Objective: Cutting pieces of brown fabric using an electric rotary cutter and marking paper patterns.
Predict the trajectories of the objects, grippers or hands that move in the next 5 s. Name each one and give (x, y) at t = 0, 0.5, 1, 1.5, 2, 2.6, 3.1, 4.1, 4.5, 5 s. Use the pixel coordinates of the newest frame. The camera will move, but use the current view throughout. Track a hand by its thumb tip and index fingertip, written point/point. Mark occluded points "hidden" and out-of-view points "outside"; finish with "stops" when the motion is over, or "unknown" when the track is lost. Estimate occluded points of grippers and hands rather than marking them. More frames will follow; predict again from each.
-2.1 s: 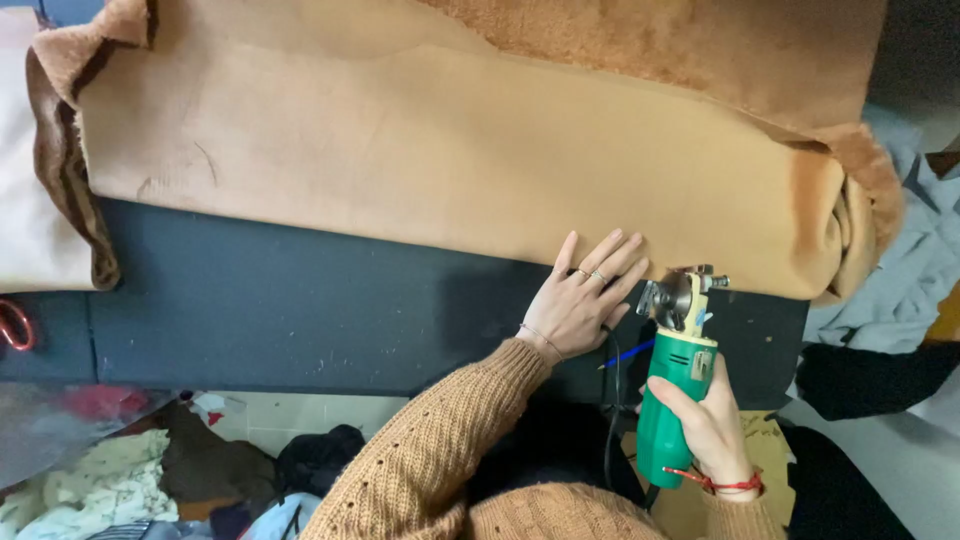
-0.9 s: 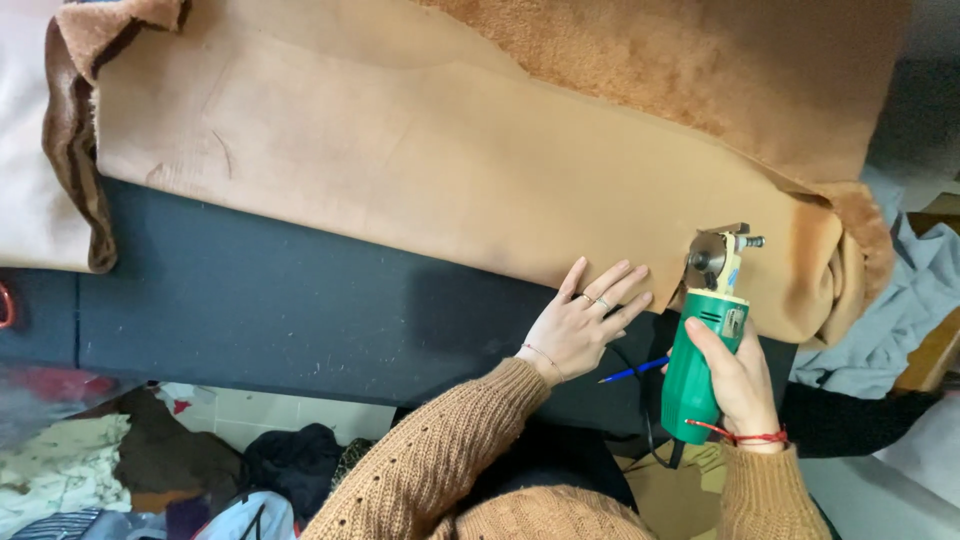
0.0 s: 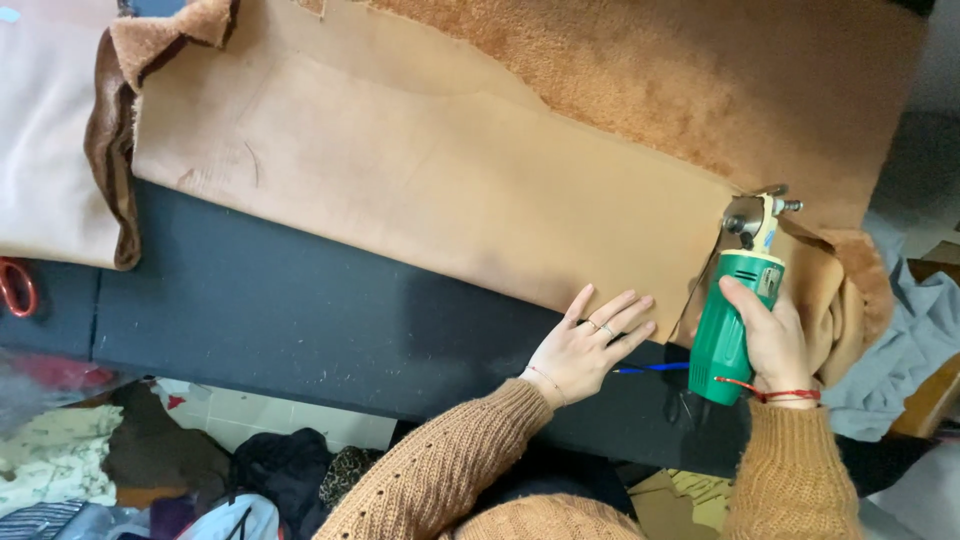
green electric rotary cutter: (742, 300) (762, 281) (811, 241) (813, 176) (782, 130) (719, 81) (686, 48) (624, 12) (586, 3) (547, 2)
left hand: (618, 353)/(652, 319) (627, 365)/(644, 336) (711, 395)/(690, 384) (731, 360)/(745, 389) (728, 338)/(753, 355) (676, 295)/(707, 305) (661, 275)/(691, 282) (612, 244)/(637, 246) (570, 234)/(595, 230) (550, 237)/(576, 236)
right hand: (732, 284)/(734, 283) (751, 272)/(752, 265) (797, 266)/(801, 215) (815, 214)/(796, 156) (795, 167)/(765, 113) (733, 118)/(703, 66) (698, 83)/(670, 34) (638, 46)/(612, 9) (598, 37)/(577, 2) (565, 35)/(536, 1)

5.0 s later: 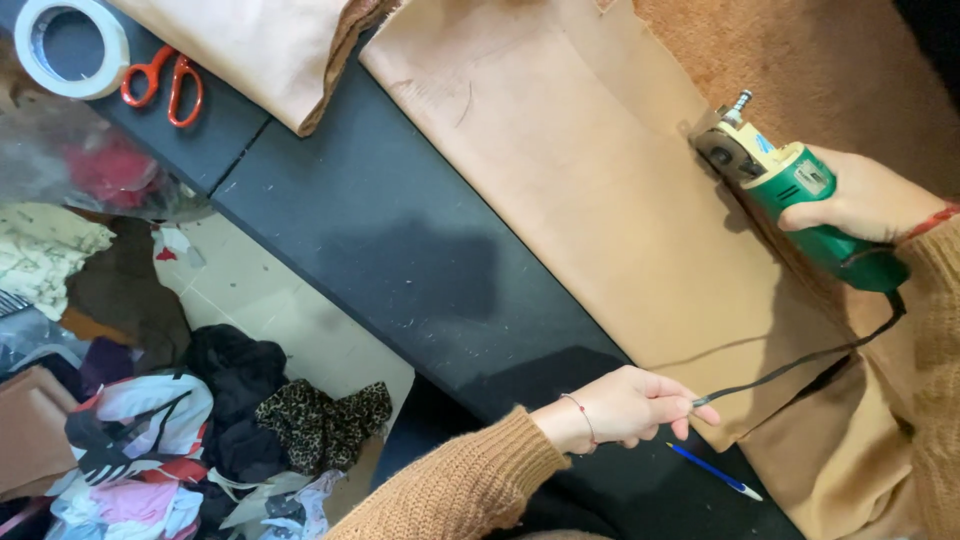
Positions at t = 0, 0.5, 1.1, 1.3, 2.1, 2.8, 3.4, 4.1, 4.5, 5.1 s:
green electric rotary cutter: (792, 187) (799, 158) (767, 148) (763, 140) (764, 117) (753, 90) (748, 80) (730, 298) (527, 380) (445, 303)
left hand: (687, 406)/(710, 421) (732, 393)/(750, 412) (689, 375)/(714, 384) (684, 376)/(709, 387) (677, 378)/(701, 383) (672, 375)/(695, 381) (659, 372)/(684, 378) (569, 376)/(579, 395) (432, 398)/(438, 407) (460, 202)/(499, 185)
right hand: (789, 227)/(779, 176) (806, 201)/(786, 145) (765, 188)/(755, 145) (760, 180)/(755, 136) (754, 157)/(755, 119) (739, 124)/(748, 95) (735, 116)/(741, 84) (708, 327)/(717, 286) (506, 394)/(520, 366) (425, 285)/(451, 292)

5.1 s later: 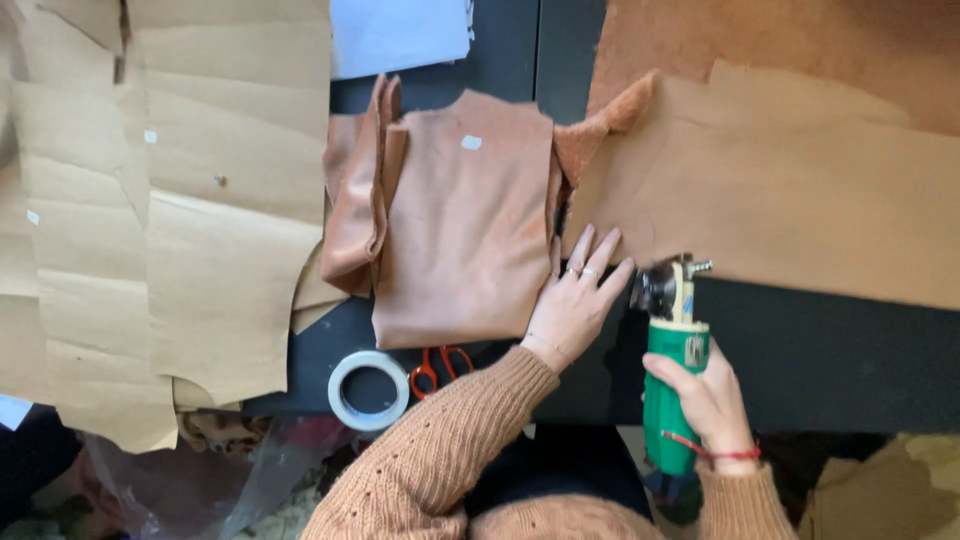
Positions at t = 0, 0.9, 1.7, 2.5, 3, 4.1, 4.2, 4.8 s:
green electric rotary cutter: (675, 360) (691, 302) (680, 305) (656, 246) (671, 197) (668, 245) (660, 262) (727, 351)
large fuzzy brown fabric sheet: (795, 42) (795, 42) (820, 9) outside outside outside outside outside
left hand: (612, 292)/(627, 257) (604, 280)/(609, 260) (590, 212)/(596, 207) (585, 220)/(613, 199) (580, 215)/(608, 195) (636, 79)/(621, 70) (635, 73)/(618, 64) (622, 99)/(628, 86)
right hand: (653, 364)/(664, 347) (671, 309)/(681, 298) (642, 310)/(671, 299) (622, 225)/(648, 237) (637, 172)/(660, 191) (638, 257)/(659, 233) (633, 279)/(652, 252) (703, 366)/(729, 327)

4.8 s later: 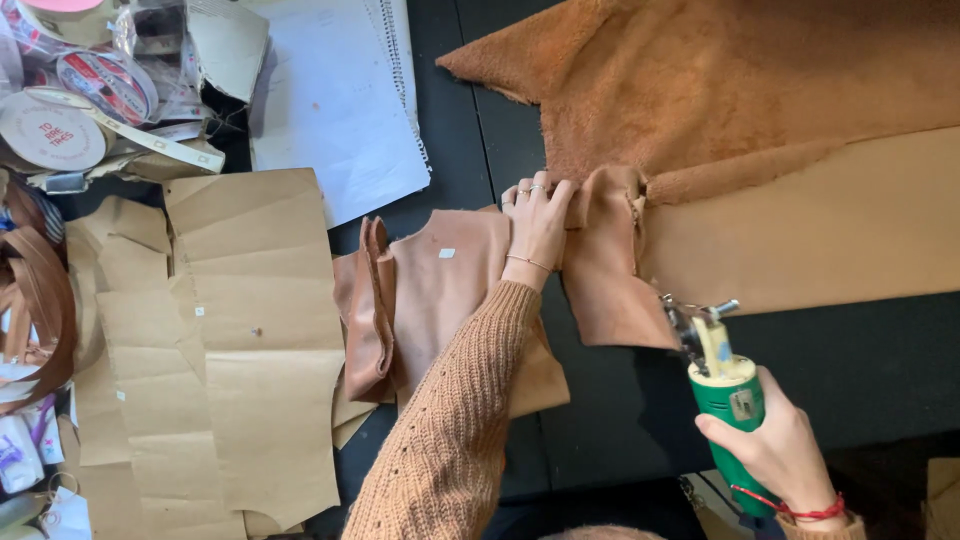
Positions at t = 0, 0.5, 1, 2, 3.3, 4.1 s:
green electric rotary cutter: (729, 405) (686, 421) (722, 431) (618, 388) (581, 284) (589, 372)
large fuzzy brown fabric sheet: (742, 83) (724, 109) (755, 103) (668, 104) (640, 113) (660, 118)
left hand: (569, 199)/(571, 188) (578, 318)/(582, 276) (540, 289)/(547, 270) (568, 212)/(568, 204) (516, 231)/(535, 227) (523, 208)/(529, 204)
right hand: (708, 424)/(726, 380) (672, 445)/(670, 392) (710, 448)/(705, 421) (601, 396)/(607, 380) (545, 272)/(577, 278) (578, 388)/(580, 371)

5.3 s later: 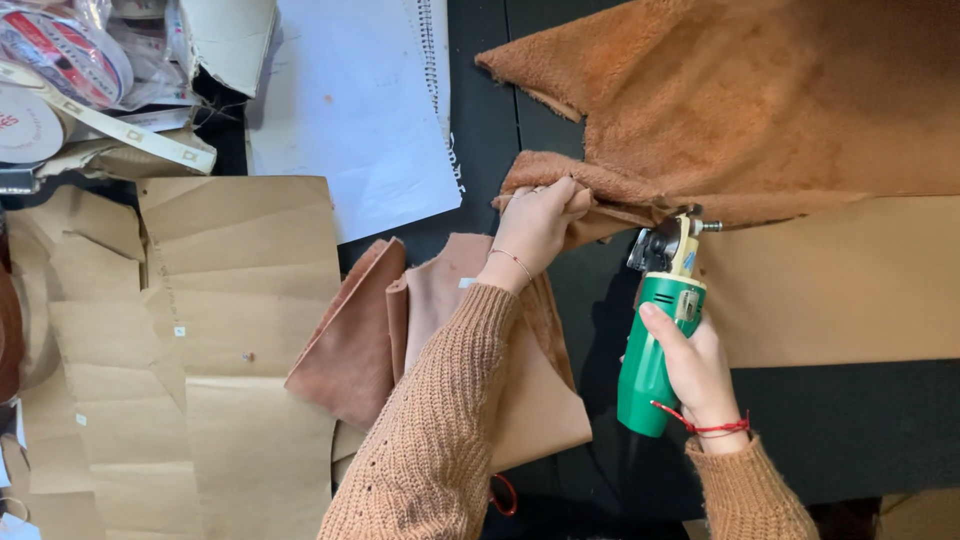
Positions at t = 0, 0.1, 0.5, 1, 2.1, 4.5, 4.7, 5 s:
green electric rotary cutter: (666, 318) (663, 311) (669, 298) (743, 471) (821, 316) hidden outside outside
small folded brown fabric piece: (350, 337) (350, 337) (350, 337) (350, 337) (350, 337) (397, 277) (394, 288) (868, 302)
large fuzzy brown fabric sheet: (765, 102) (757, 102) (756, 106) (794, 125) (808, 161) stops
left hand: (577, 215)/(570, 207) (574, 214)/(570, 208) (569, 208)/(568, 202) (608, 223)/(628, 190) (719, 459)/(723, 429) (417, 326)/(382, 335) (441, 335)/(393, 312) outside
right hand: (625, 307)/(647, 307) (626, 301)/(650, 303) (641, 292)/(659, 286) (728, 471)/(717, 438) (824, 331)/(802, 287) unknown

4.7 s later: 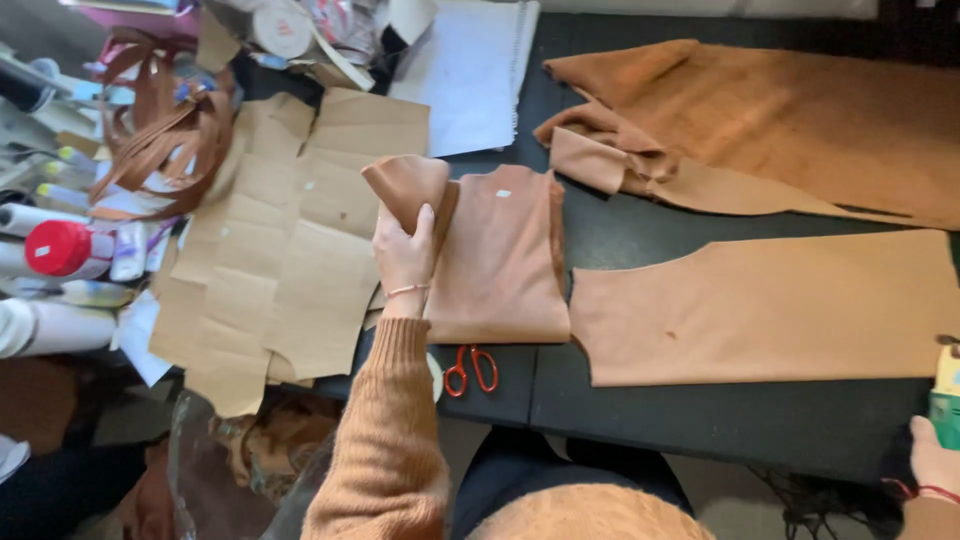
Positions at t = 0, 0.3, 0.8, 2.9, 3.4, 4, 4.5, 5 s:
green electric rotary cutter: (946, 397) outside outside (934, 466) stops
blue pen: hidden outside outside hidden hidden (764, 391) (832, 432) (827, 426)
roll of white tape: (432, 376) (432, 376) (432, 376) (432, 376) (402, 398) (565, 464) (701, 496) (701, 487)
long tan fabric panel: (773, 310) (773, 310) (773, 310) (668, 335) (650, 353) stops
small folded brown fabric piece: (408, 187) (721, 248) (828, 360) (828, 360) hidden hidden hidden hidden
left hand: (425, 210)/(403, 197) (742, 261)/(738, 200) (637, 406)/(609, 369) (557, 333)/(559, 322) (459, 402)/(448, 371) (549, 448)/(553, 446) (674, 490)/(674, 483) (677, 487)/(675, 477)
right hand: (919, 414)/(929, 436) (925, 477)/outside (916, 477)/outside unknown

